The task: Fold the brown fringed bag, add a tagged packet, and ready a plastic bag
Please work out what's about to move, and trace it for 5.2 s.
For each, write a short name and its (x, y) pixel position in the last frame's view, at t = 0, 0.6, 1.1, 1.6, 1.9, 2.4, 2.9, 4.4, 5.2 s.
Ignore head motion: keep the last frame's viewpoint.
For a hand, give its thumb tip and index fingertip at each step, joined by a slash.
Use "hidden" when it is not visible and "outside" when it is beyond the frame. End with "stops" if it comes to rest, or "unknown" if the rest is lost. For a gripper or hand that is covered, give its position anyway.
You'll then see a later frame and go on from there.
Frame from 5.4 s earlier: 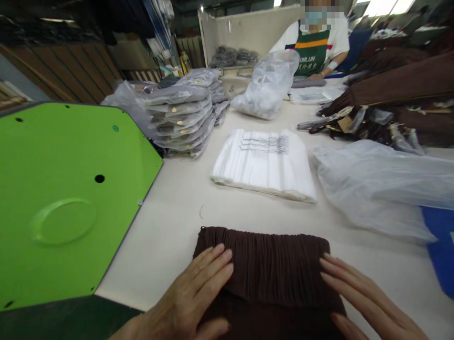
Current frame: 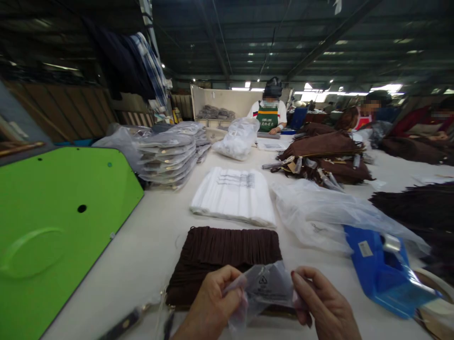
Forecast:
small clear plastic packet: (264, 286) (237, 255) (244, 257) (239, 256) stops
brown paper tag: hidden hidden hidden outside outside outside (164, 323) (218, 256) (226, 257)
plastic-wrapped dark strap: (128, 322) (128, 322) (128, 322) (128, 322) (128, 322) (128, 322) (128, 322) outside (229, 246)
left hand: (243, 294)/(245, 292) (207, 243)/(209, 248) (234, 273)/(236, 252) (149, 288)/(154, 267) outside/(109, 327) outside (158, 300)/(161, 290) outside (219, 254)/(221, 250)
right hand: (294, 272)/(293, 280) (257, 247)/(260, 254) (267, 247)/(269, 240) (223, 283)/(227, 249) (221, 284)/(227, 249) (220, 282)/(227, 250) (221, 280)/(228, 250) (224, 280)/(222, 255) (230, 274)/(244, 246)

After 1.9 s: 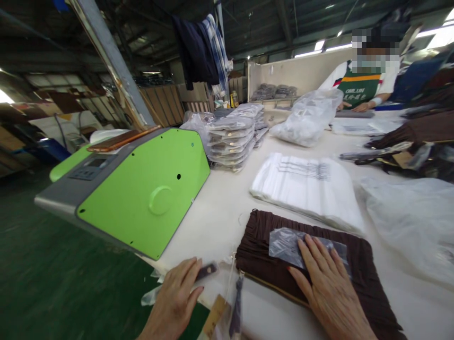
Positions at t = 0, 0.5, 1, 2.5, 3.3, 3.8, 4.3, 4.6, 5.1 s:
brown paper tag: (216, 317) (218, 307) (246, 283) (284, 243) (292, 247) (286, 246) (280, 242) stops
plastic-wrapped dark strap: (181, 281) (181, 281) (181, 281) (184, 285) (314, 239) (317, 267) (320, 281) (317, 268) hidden
left hand: (199, 283)/(200, 264) (214, 307)/(217, 306) (242, 263)/(237, 255) (184, 273)/(187, 288) (290, 243)/(291, 240) (290, 265)/(291, 262) (292, 286)/(298, 268) (270, 235)/(274, 231) (278, 205)/(282, 196)
right hand: (291, 272)/(298, 241) (290, 270)/(298, 242) (290, 268)/(299, 242) (294, 270)/(291, 245) (301, 267)/(326, 245) (306, 273)/(327, 244) (338, 306)/(334, 258) (362, 264)/(349, 247) (326, 215)/(317, 216)

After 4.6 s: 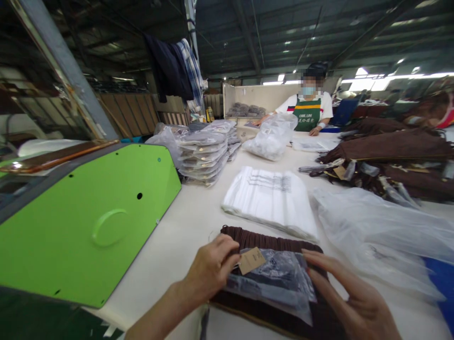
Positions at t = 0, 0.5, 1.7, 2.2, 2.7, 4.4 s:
translucent printed plastic bag: (270, 200) (270, 200) (268, 193) stops
left hand: (236, 255)/(240, 250) (248, 220)/(252, 210) (254, 213)/(251, 206) (254, 210)/(254, 209) (262, 205)/(250, 203) (223, 200)/(217, 198)
right hand: (311, 275)/(302, 259) (289, 226)/(282, 228) (290, 216)/(291, 212) (289, 214)/(289, 220) (286, 210)/(299, 215) (322, 219)/(322, 221)

